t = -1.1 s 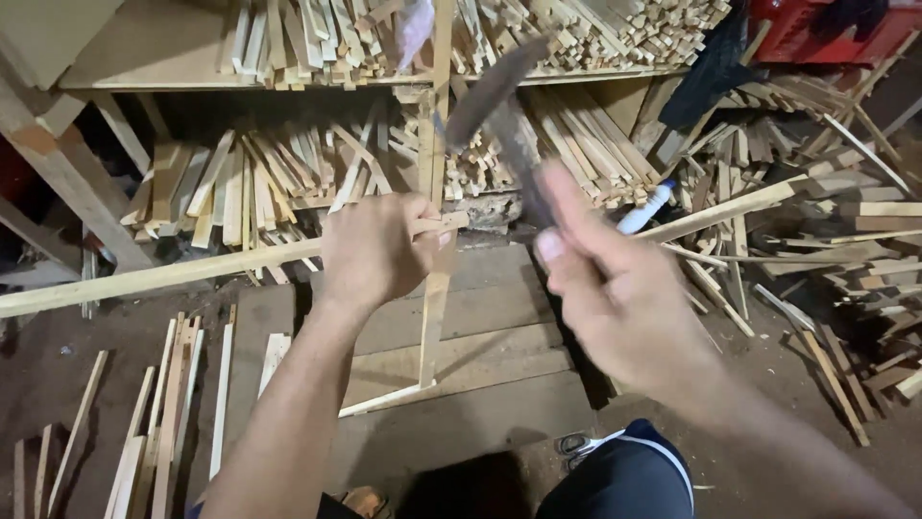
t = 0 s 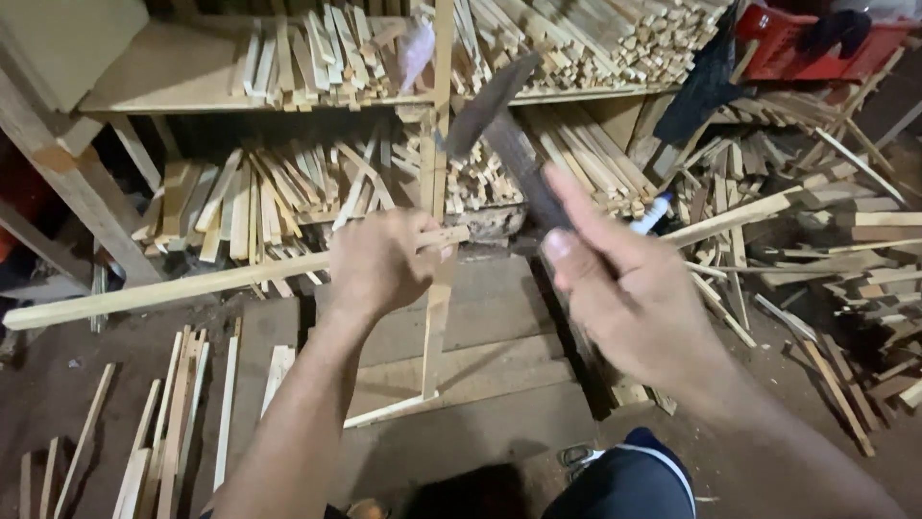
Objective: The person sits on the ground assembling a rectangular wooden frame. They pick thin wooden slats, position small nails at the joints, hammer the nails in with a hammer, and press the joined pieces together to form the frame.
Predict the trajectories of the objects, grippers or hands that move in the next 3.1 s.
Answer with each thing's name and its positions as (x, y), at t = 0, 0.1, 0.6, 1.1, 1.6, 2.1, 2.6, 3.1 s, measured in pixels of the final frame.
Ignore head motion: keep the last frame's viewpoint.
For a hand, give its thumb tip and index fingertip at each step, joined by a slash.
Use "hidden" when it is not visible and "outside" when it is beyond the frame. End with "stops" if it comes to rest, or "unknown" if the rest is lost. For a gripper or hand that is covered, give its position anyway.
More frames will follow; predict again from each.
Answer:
dark hammer: (514, 151) (531, 148) (492, 216) (492, 313) (459, 395) (463, 421) stops
U-shaped wooden slat frame: (438, 306) (439, 306) (436, 305) (444, 296) (444, 298) (442, 298) (451, 317) (435, 345)
left hand: (441, 253)/(425, 255) (444, 249)/(421, 251) (428, 247)/(414, 244) (436, 241)/(446, 228) (444, 234)/(436, 224) (448, 235)/(446, 217) (472, 254)/(482, 210) (427, 349)/(416, 371)
right hand: (554, 259)/(549, 177) (555, 262)/(548, 183) (543, 273)/(520, 215) (503, 332)/(498, 323) (462, 408)/(458, 399) (445, 346)/(458, 319) (439, 332)/(446, 335) (436, 324)/(434, 351)

